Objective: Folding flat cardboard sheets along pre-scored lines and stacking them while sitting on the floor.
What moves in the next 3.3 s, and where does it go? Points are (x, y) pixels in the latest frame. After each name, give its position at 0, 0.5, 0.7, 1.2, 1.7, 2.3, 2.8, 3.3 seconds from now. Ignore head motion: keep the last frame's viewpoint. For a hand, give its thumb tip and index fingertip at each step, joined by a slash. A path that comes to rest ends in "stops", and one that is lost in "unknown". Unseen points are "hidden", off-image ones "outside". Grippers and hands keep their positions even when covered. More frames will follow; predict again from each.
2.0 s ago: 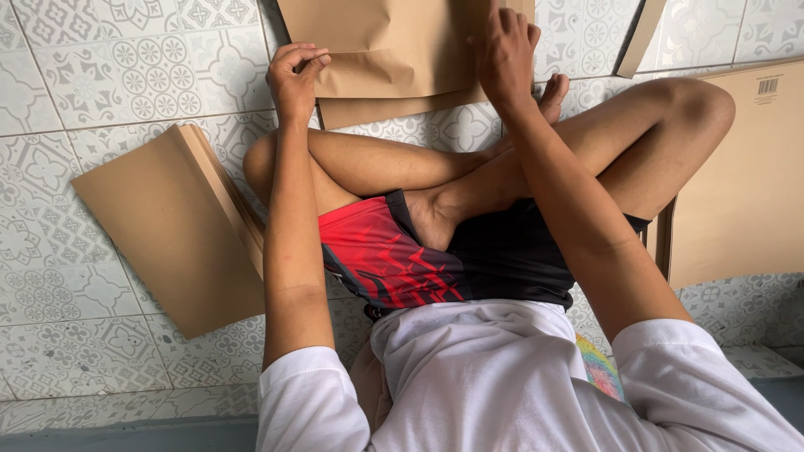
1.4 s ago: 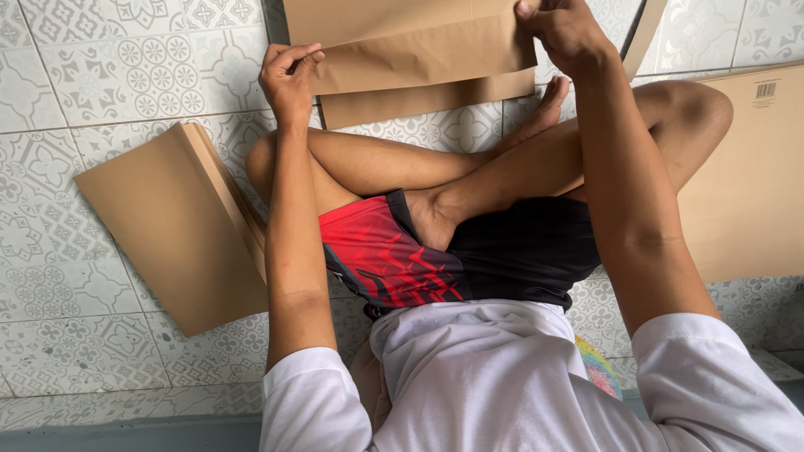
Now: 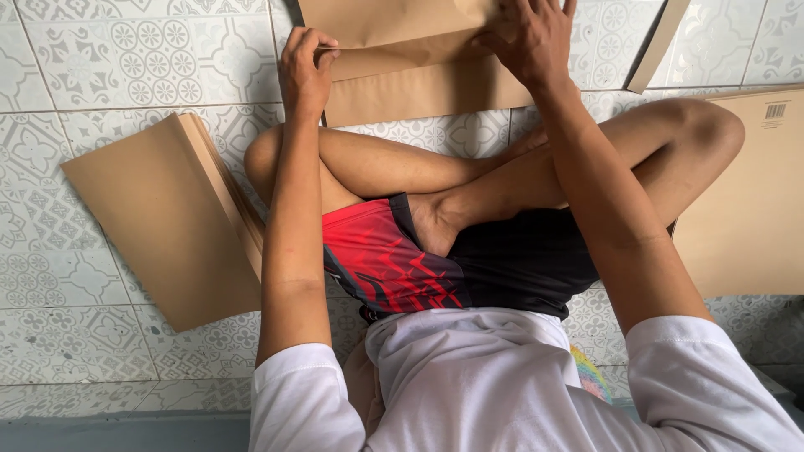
brown cardboard sheet with folded edges: (412, 28) (413, 13) (415, 11) (421, 12) (430, 10) (423, 9) (422, 21) (421, 35)
left hand: (333, 53)/(332, 46) (348, 50)/(360, 26) (417, 52)/(407, 6) (410, 37)/(400, 36) (406, 32)/(431, 24) (367, 39)/(378, 31) (359, 64)/(364, 41) (358, 67)/(367, 52)
right hand: (480, 35)/outside (474, 24)/outside (472, 27)/(482, 0) (499, 31)/(500, 8) (458, 43)/(451, 6) (491, 27)/(491, 11) (463, 49)/(455, 18) (458, 50)/(449, 25)

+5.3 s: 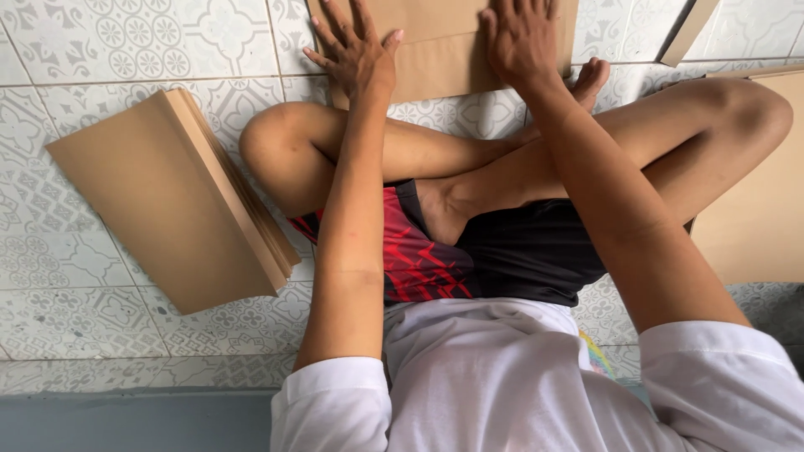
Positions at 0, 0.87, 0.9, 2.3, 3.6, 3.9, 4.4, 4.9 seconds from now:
brown cardboard sheet with folded edges: (440, 23) (445, 3) (446, 3) (491, 4) outside outside (458, 2) (457, 4)
left hand: (399, 29)/outside (397, 38)/outside (396, 39)/outside (423, 53)/(403, 28) outside (332, 42)/(319, 47) (344, 37)/(328, 57) (349, 31)/(337, 35)
right hand: (486, 10)/outside (523, 47)/outside (523, 45)/outside (458, 106)/(469, 97) (571, 10)/outside outside (571, 16)/outside (568, 18)/(563, 24)

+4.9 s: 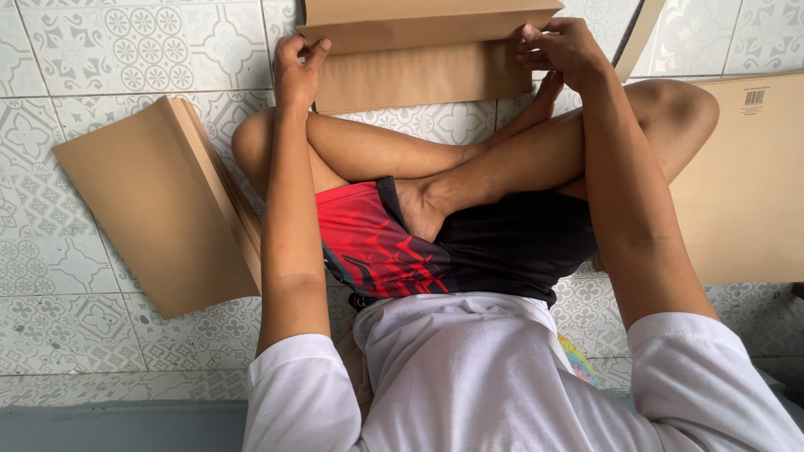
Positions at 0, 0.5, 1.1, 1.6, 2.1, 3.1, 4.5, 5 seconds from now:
brown cardboard sheet with folded edges: (425, 18) (416, 20) (423, 33) (422, 33) (422, 30) (418, 29) (411, 31) (418, 36)
left hand: (329, 43)/(318, 47) (335, 41)/(328, 44) (339, 54)/(338, 62) (338, 57)/(335, 66) (335, 63)/(362, 6) (367, 49)/(363, 4) (462, 105)/(447, 51) (425, 101)/(393, 49)
right hand: (523, 28)/(521, 35) (523, 22)/(520, 29) (515, 30)/(517, 35) (506, 35)/(520, 22) (516, 32)/(512, 35) (482, 50)/(488, 1) unknown

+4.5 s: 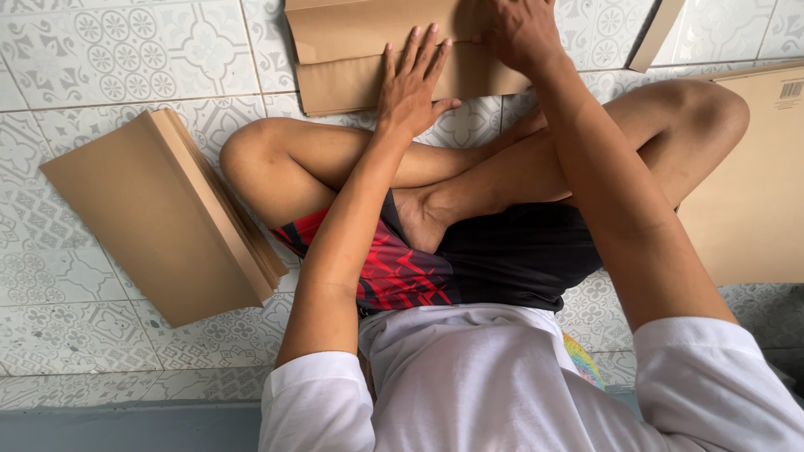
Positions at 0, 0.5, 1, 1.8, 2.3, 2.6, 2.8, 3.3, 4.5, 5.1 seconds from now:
brown cardboard sheet with folded edges: (404, 20) (413, 27) (409, 27) (413, 27) (415, 24) (417, 27) (414, 26) (405, 11) (419, 36) (436, 41)
left hand: (461, 100)/(445, 40) (421, 97)/(385, 41) (357, 88)/(307, 51) (298, 46)/(295, 47) (291, 38)/(291, 34) (297, 50)/(281, 25) (293, 41)/(286, 26) (313, 44)/outside outside outside/(298, 6)

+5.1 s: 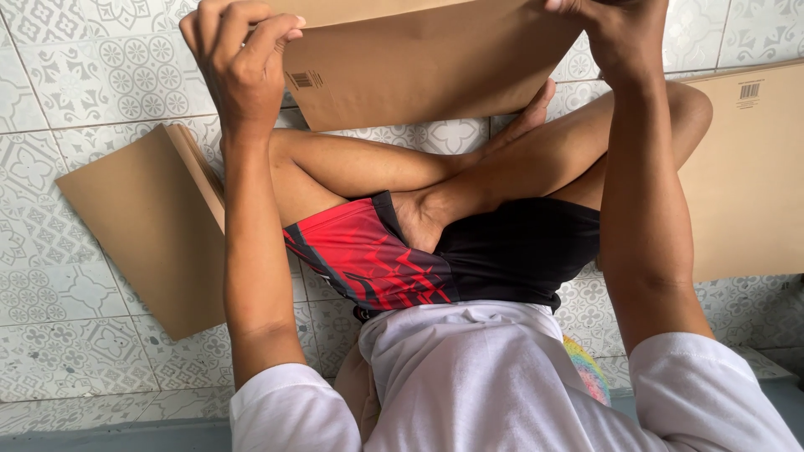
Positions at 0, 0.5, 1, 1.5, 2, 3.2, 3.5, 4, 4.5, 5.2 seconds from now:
brown cardboard sheet with folded edges: (425, 53) (430, 57) (431, 58) (426, 63) (428, 70) (414, 83) (411, 80) (414, 85) stops
left hand: (298, 17)/(303, 21) (343, 22)/(381, 6) (340, 25)/(350, 24) (400, 23)/(408, 29) (391, 30)/(402, 37) (453, 46)/(462, 51) (452, 46)/(460, 53) (468, 55)/(469, 58) (461, 50)/(454, 62) (322, 83)/(323, 83)
right hand: (552, 1)/outside (546, 20)/(556, 2) (540, 8)/(546, 1) (537, 17)/(538, 5) (488, 27)/(482, 20) (481, 40)/(481, 51) (471, 53)/(478, 52) (500, 59)/(522, 58) (551, 29)/(578, 31) (523, 45)/(534, 46)

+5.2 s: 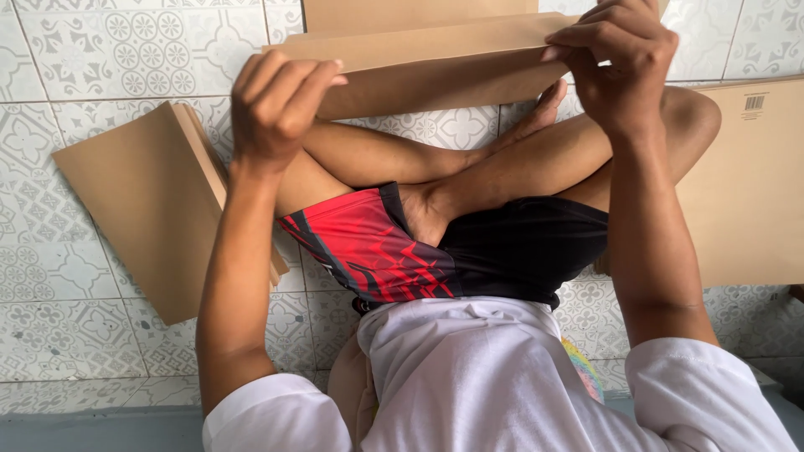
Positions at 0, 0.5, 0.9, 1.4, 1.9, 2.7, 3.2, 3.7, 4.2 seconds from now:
brown cardboard sheet with folded edges: (433, 73) (421, 37) (417, 34) (413, 31) (406, 30) (418, 28) (419, 37) (422, 50) (420, 49)
left hand: (338, 68)/(340, 67) outside/(255, 4) outside/(232, 1) (315, 86)/(317, 60) (365, 61)/(352, 13) (396, 70)/(404, 62) (401, 89)/(412, 63) (405, 86)/(395, 57) (439, 99)/(419, 57)

